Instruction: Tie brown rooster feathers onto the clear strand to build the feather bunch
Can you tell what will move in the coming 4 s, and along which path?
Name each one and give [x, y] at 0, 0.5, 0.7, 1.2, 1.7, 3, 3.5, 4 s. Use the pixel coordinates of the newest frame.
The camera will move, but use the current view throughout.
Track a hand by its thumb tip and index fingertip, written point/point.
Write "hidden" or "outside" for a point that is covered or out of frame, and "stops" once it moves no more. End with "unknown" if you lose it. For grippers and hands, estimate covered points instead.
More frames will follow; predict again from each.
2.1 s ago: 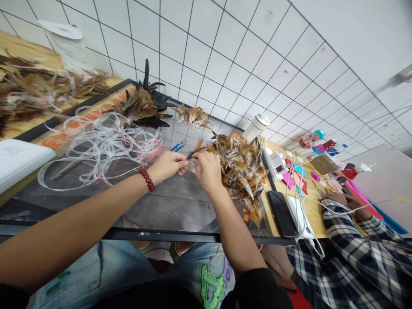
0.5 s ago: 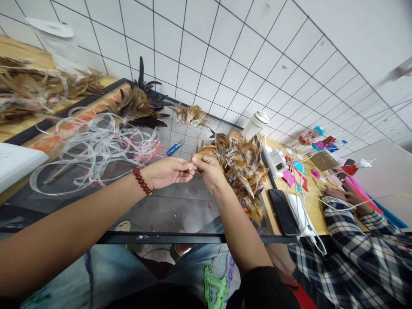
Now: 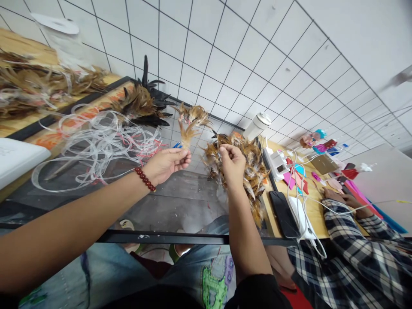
small brown feather bunch: [186, 137] [183, 135] [184, 137] [190, 143] [182, 134] [178, 132] [190, 143] [193, 147]
left hand: [188, 153]/[189, 155] [188, 152]/[188, 154] [189, 151]/[189, 154] [192, 155]/[192, 157] [185, 147]/[183, 150] [184, 144]/[181, 148] [192, 154]/[188, 157] [194, 158]/[191, 162]
right hand: [219, 148]/[216, 147] [202, 153]/[200, 156] [199, 152]/[200, 154] [193, 154]/[193, 155] [189, 178]/[183, 177] [200, 165]/[197, 167] [197, 156]/[198, 158] [197, 156]/[195, 159]

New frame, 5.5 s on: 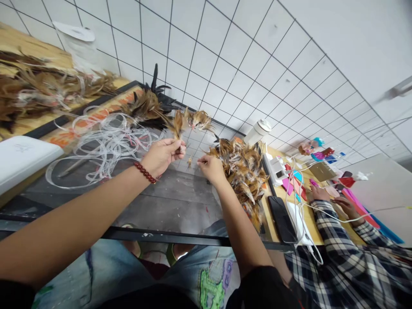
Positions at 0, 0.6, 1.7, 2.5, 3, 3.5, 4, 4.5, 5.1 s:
small brown feather bunch: [178, 129] [198, 150] [187, 142] [184, 141] [190, 142] [186, 140] [164, 126] [167, 129] [172, 131]
blue thread snips: [181, 149] [181, 149] [181, 149] [181, 149] [181, 149] [180, 146] [179, 143] [173, 134] [159, 113]
loose clump of brown feathers: hidden hidden hidden hidden hidden hidden hidden [235, 170] [190, 156]
left hand: [185, 142]/[184, 146] [189, 158]/[185, 164] [191, 156]/[186, 161] [190, 151]/[186, 158] [191, 155]/[187, 161] [189, 152]/[187, 158] [173, 138]/[174, 145] [175, 140]/[175, 146] [180, 143]/[180, 149]
right hand: [197, 163]/[197, 164] [194, 166]/[194, 169] [191, 158]/[190, 161] [217, 213]/[215, 232] [180, 255]/[176, 260] [176, 280]/[165, 286] [186, 156]/[182, 150] [228, 188]/[228, 188] [201, 163]/[201, 166]

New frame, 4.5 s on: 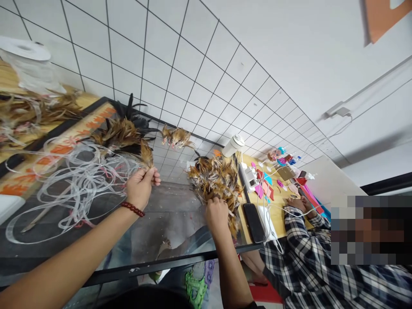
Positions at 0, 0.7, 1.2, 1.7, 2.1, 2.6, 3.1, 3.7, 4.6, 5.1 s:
small brown feather bunch: [147, 157] [153, 159] [154, 160] [162, 164] [162, 163] [165, 164] [164, 165] [173, 174] [183, 182] [173, 173]
blue thread snips: [157, 173] [147, 173] stops
loose clump of brown feathers: [214, 197] [174, 194] stops
left hand: [157, 168]/[157, 172] [162, 171]/[162, 176] [164, 171]/[163, 176] [171, 174]/[169, 179] [169, 174]/[168, 180] [172, 176]/[170, 181] [171, 176]/[170, 181] [179, 185]/[177, 188] [182, 195]/[181, 200] [177, 184]/[176, 186]
right hand: [210, 204]/[209, 204] [184, 185]/[184, 187] [184, 187]/[183, 190] unknown

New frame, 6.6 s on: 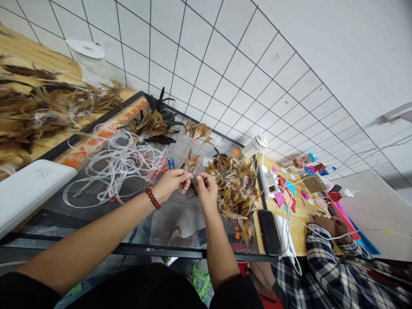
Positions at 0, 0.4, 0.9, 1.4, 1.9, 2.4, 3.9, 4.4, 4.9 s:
small brown feather bunch: [191, 164] [170, 150] [182, 160] [164, 148] [185, 161] [199, 169] [191, 165] [184, 157] [179, 155]
left hand: [194, 174]/[190, 180] [180, 159]/[179, 163] [190, 170]/[188, 173] [177, 157]/[175, 160] [192, 172]/[189, 175] [199, 183]/[192, 188] [195, 177]/[193, 180] [191, 170]/[188, 173] [188, 167]/[187, 170]
right hand: [198, 177]/[196, 178] [191, 186]/[190, 188] [201, 176]/[203, 173] [181, 185]/[185, 181] [196, 176]/[196, 179] stops

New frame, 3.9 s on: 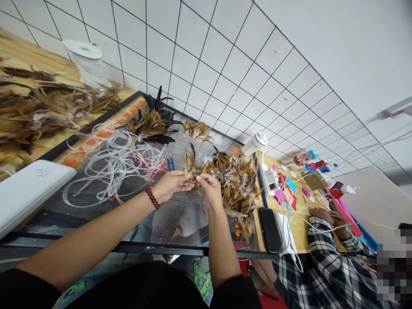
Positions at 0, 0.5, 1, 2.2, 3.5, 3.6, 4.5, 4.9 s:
small brown feather bunch: [190, 164] [182, 155] [178, 154] [180, 154] [193, 165] [194, 165] [192, 164] [185, 158]
left hand: [194, 175]/[193, 178] [189, 168]/[187, 171] [187, 166]/[186, 169] [186, 166]/[186, 169] [196, 178]/[193, 182] [195, 176]/[193, 180] [196, 178]/[193, 182] [192, 171]/[189, 176]
right hand: [197, 176]/[197, 178] [198, 176]/[197, 176] [196, 176]/[196, 178] [205, 172]/[203, 175] [209, 171]/[206, 168] [207, 172]/[205, 170] [198, 176]/[198, 178] [202, 175]/[202, 174]

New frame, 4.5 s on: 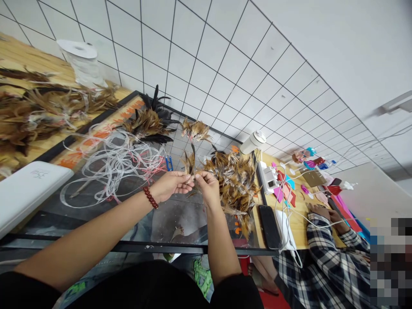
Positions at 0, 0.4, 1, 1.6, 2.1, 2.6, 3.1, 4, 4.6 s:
small brown feather bunch: [191, 163] [183, 157] [173, 152] [175, 153] [187, 160] [188, 159] [189, 162] [194, 166] [199, 171]
left hand: [195, 177]/[192, 181] [191, 170]/[188, 175] [185, 165]/[184, 167] [187, 166]/[185, 169] [195, 174]/[191, 178] [192, 172]/[187, 179] [195, 175]/[190, 180] [196, 181]/[191, 187] [198, 185]/[196, 189]
right hand: [196, 175]/[197, 177] [201, 174]/[201, 173] [197, 179]/[196, 180] [201, 174]/[205, 173] [196, 174]/[206, 174] [187, 176]/[195, 175] [189, 176]/[195, 172] [195, 176]/[195, 179] [192, 176]/[194, 182]

